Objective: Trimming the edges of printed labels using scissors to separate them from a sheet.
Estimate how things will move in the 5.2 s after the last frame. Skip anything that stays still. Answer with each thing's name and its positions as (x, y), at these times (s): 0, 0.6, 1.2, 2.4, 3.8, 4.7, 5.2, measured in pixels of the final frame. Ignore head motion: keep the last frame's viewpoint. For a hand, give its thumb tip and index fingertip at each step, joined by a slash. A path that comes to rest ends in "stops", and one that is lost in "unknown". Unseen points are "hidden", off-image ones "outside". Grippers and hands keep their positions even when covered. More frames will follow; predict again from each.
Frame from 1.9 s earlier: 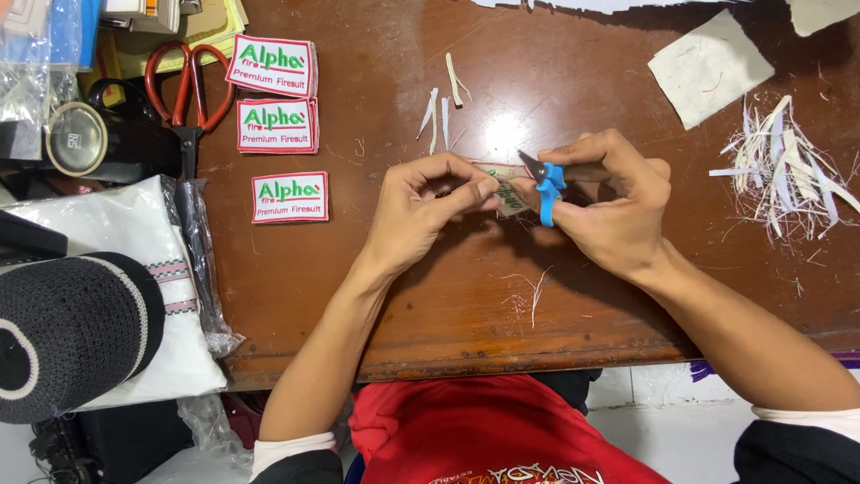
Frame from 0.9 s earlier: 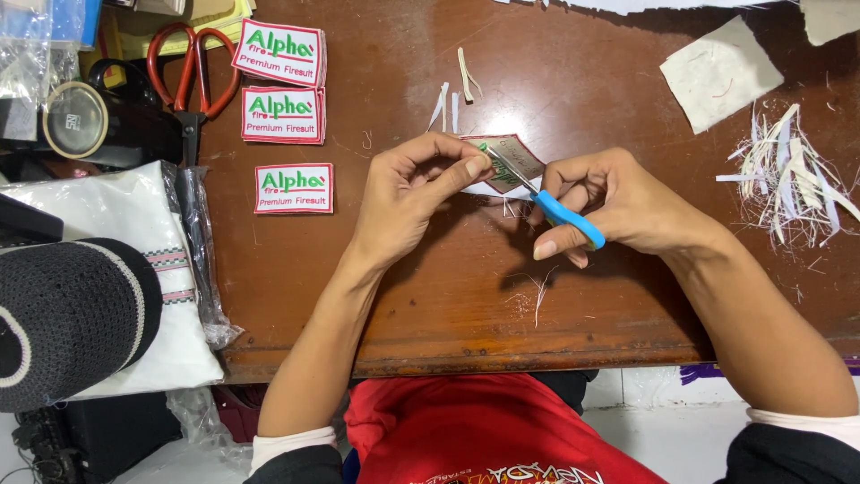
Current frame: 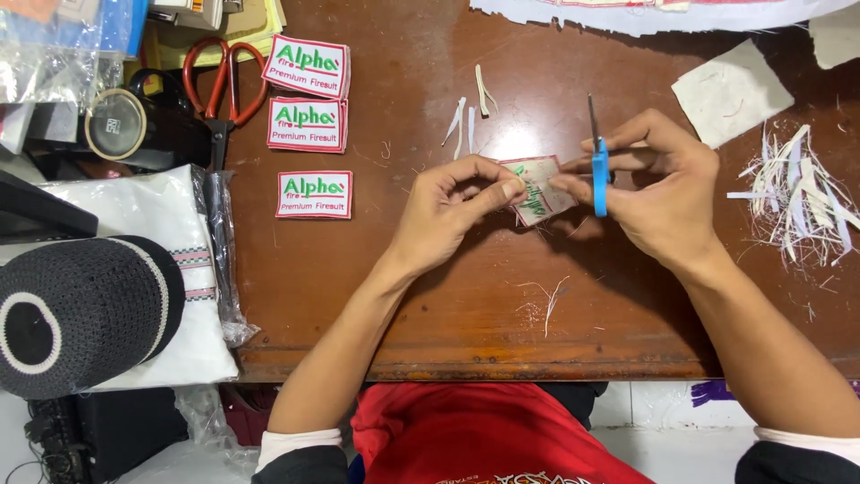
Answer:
blue-handled scissors: (599, 159) (645, 133) (598, 154) (583, 165) (599, 148) (598, 149) (587, 215)
red-bordered Alpha label: (539, 190) (568, 147) (527, 202) (530, 215) (522, 186) (522, 181) (531, 157)
left hand: (514, 190)/(518, 186) (518, 203)/(525, 188) (515, 189)/(517, 159) (509, 188)/(515, 189) (487, 174)/(504, 164) (498, 180)/(497, 153) (486, 170)/(492, 114)
right hand: (560, 183)/(599, 152) (589, 149)/(651, 127) (552, 192)/(591, 162) (546, 199)/(579, 170) (555, 184)/(594, 160) (557, 184)/(596, 156) (576, 175)/(594, 182)

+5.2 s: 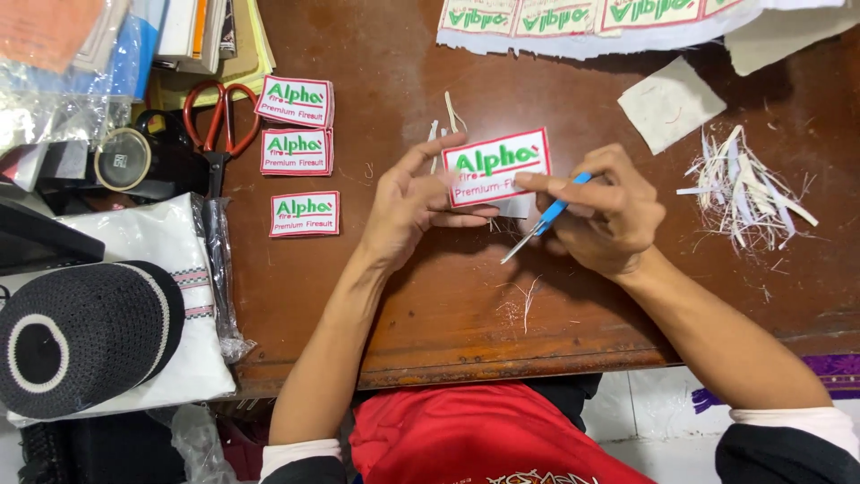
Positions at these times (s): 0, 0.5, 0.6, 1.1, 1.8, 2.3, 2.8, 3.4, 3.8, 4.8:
blue-handled scissors: (550, 216) (597, 138) (576, 149) (542, 181) (553, 164) (593, 133) (553, 163) (523, 219) (521, 214) (517, 214)
red-bordered Alpha label: (497, 168) (484, 158) (486, 162) (495, 229) (509, 216) (534, 179) (497, 217) (482, 204) (478, 201) (473, 196)
left hand: (458, 180)/(463, 134) (481, 193)/(463, 145) (481, 193)/(465, 150) (484, 208)/(481, 165) (488, 192)/(494, 193) (495, 220)/(486, 197) (486, 195)/(483, 169) (470, 184)/(466, 160) (468, 177)/(465, 155) (465, 173)/(459, 152)
right hand: (539, 183)/(552, 186) (545, 158)/(589, 130) (525, 177)/(563, 147) (510, 215)/(530, 183) (520, 196)/(539, 173) (552, 159)/(589, 142) (517, 190)/(555, 173) (508, 261)/(516, 245) (507, 250)/(509, 243) (502, 250)/(503, 237)

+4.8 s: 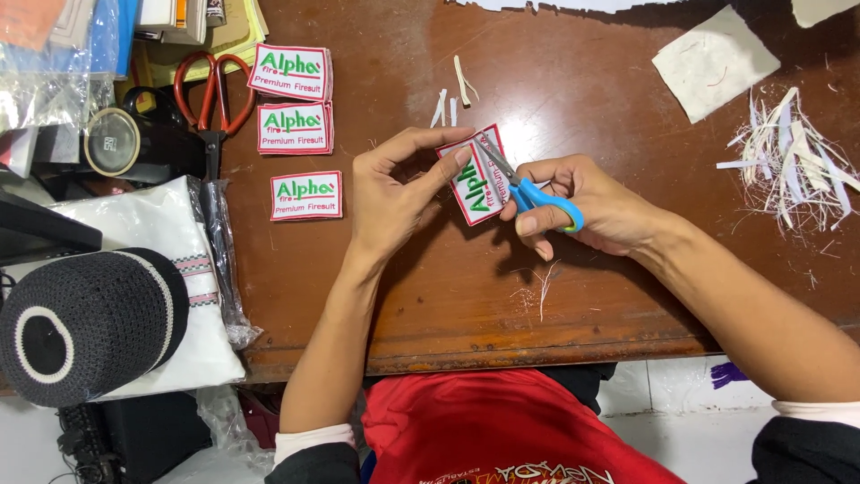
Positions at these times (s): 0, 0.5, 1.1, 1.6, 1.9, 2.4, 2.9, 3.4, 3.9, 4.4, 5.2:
blue-handled scissors: (527, 192) (526, 180) (523, 190) (518, 203) (518, 204) (522, 191) (525, 192) (535, 183) (516, 204) (515, 202) (529, 231)
red-bordered Alpha label: (477, 175) (482, 171) (497, 169) (503, 171) (495, 174) (499, 173) (490, 170) (486, 165) (504, 147) (514, 150) (498, 141)
left hand: (467, 149)/(460, 124) (477, 145)/(465, 111) (480, 158)/(485, 148) (481, 157)/(481, 150) (473, 157)/(479, 153) (495, 178)/(487, 163) (471, 152)/(472, 145) (459, 145)/(463, 138) (460, 133)/(461, 128) (460, 138)/(466, 137) (438, 128)/(447, 126)
right hand: (510, 234)/(511, 219) (508, 220)/(513, 199) (497, 233)/(506, 198) (495, 248)/(505, 214) (498, 246)/(506, 221) (499, 228)/(507, 215) (502, 233)/(512, 214) (507, 228)/(519, 203) (496, 242)/(507, 235) (502, 227)/(505, 235) (517, 287)/(523, 259)

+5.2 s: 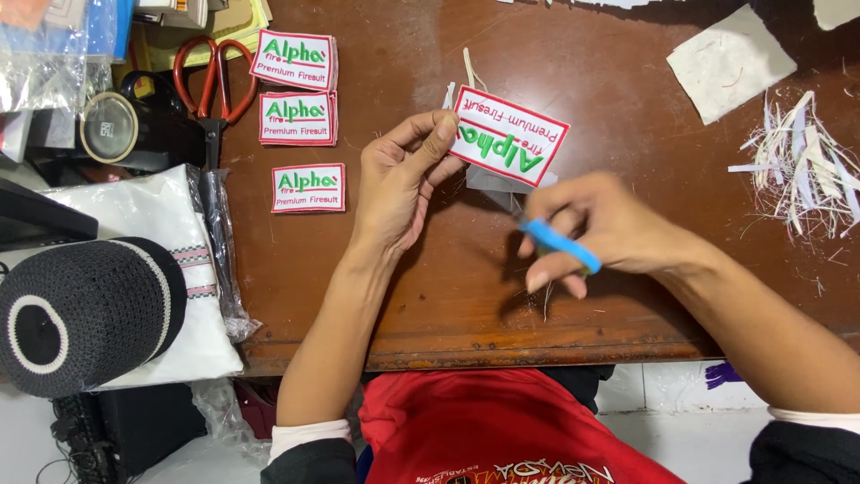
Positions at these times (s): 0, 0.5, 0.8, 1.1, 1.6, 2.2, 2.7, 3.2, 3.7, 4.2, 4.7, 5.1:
blue-handled scissors: (537, 230) (598, 120) (615, 97) (575, 139) (567, 180) (539, 188) (532, 188) (527, 186) (586, 154) (575, 140) (555, 171) (564, 160)
red-bordered Alpha label: (508, 136) (532, 145) (549, 127) (519, 172) (496, 148) (500, 153) (505, 150) (509, 149) (509, 145) (532, 189) (526, 178) (528, 173)
left hand: (447, 121)/(456, 119) (478, 149)/(487, 137) (495, 180)/(499, 169) (502, 168)/(474, 119) (471, 139)/(458, 104) (479, 147)/(476, 120) (479, 139)/(455, 100) (490, 141)/(472, 97) (481, 142)/(462, 108) (511, 176)/(516, 151) (512, 178)/(511, 165) (501, 163)/(503, 157)
right hand: (524, 287)/(531, 258) (556, 147)/(596, 119) (564, 132)/(615, 104) (539, 175)/(574, 140) (550, 228)/(558, 200) (519, 232)/(530, 216) (515, 228)/(512, 209) (510, 228)/(517, 202) (535, 173)/(567, 147) (536, 176)/(575, 143) (532, 174)/(560, 149) (538, 166)/(566, 139)

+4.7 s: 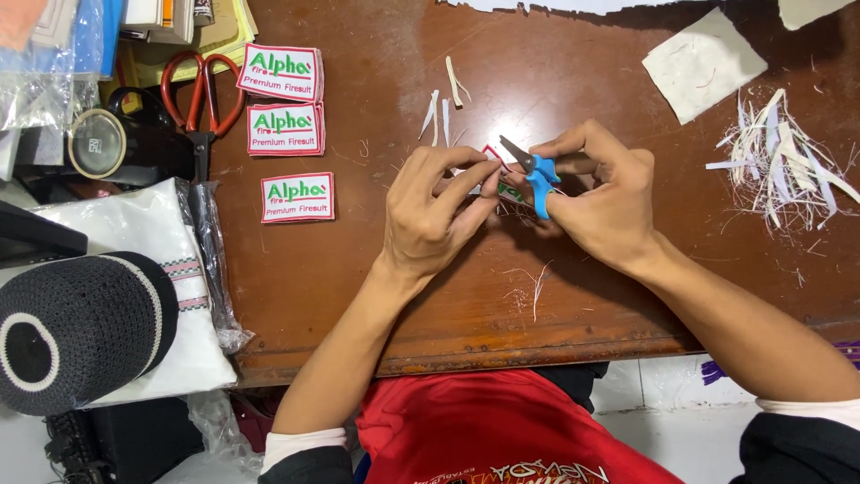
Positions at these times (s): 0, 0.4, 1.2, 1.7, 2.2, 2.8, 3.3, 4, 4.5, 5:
blue-handled scissors: (537, 172) (546, 162) (558, 221) (521, 201) (519, 199) (599, 127) (597, 106) (563, 146) (558, 153) (564, 147)
red-bordered Alpha label: (509, 180) (511, 175) (506, 175) (507, 163) (506, 162) (508, 170) (536, 141) (516, 169) (515, 170) (515, 161)
left hand: (496, 180)/(494, 168) (485, 166)/(486, 160) (470, 158)/(468, 153) (465, 154)/(461, 143) (464, 153)/(459, 143) (468, 159)/(466, 152) (484, 170)/(479, 184) (476, 161)/(471, 149) (478, 160)/(475, 154) (483, 167)/(481, 162)
right hand: (515, 176)/(541, 151) (521, 168)/(546, 141) (548, 277)/(554, 255) (506, 243)/(517, 234) (502, 242)/(516, 228) (537, 158)/(592, 123) (549, 140)/(600, 110) (527, 177)/(570, 147) (523, 180)/(562, 149) (532, 164)/(573, 139)

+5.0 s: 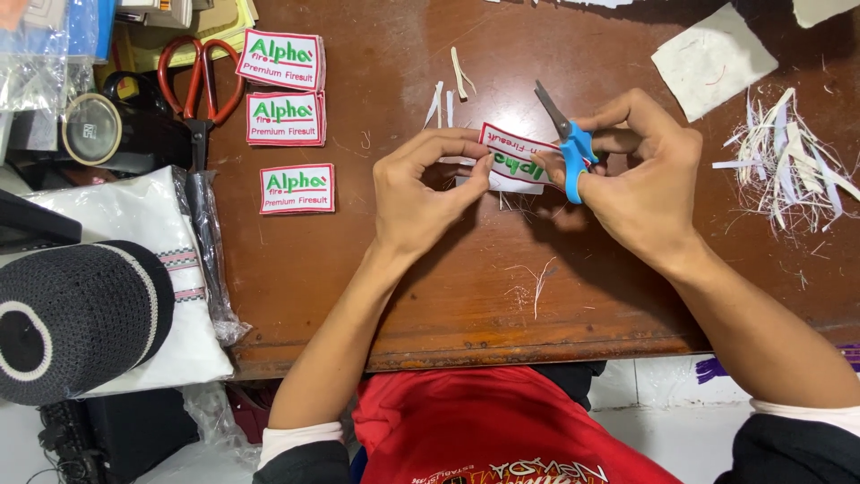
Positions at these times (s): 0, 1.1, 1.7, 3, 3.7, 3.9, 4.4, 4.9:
blue-handled scissors: (572, 142) (541, 182) (558, 155) (555, 167) (542, 207) (536, 204) stops
red-bordered Alpha label: (521, 156) (497, 158) (510, 154) (516, 178) (499, 173) (495, 174) (492, 178) (489, 181)
left hand: (488, 162)/(486, 156) (475, 154)/(480, 156) (480, 161)/(481, 158) (502, 180)/(503, 177) (475, 157)/(474, 150) (473, 162)/(472, 154) (469, 162)/(470, 160) (467, 165)/(468, 162)
right hand: (539, 159)/(582, 135) (555, 174)/(558, 152) (527, 169)/(564, 138) (522, 181)/(559, 149) (529, 269)/(555, 233) (524, 260)/(550, 232) stops

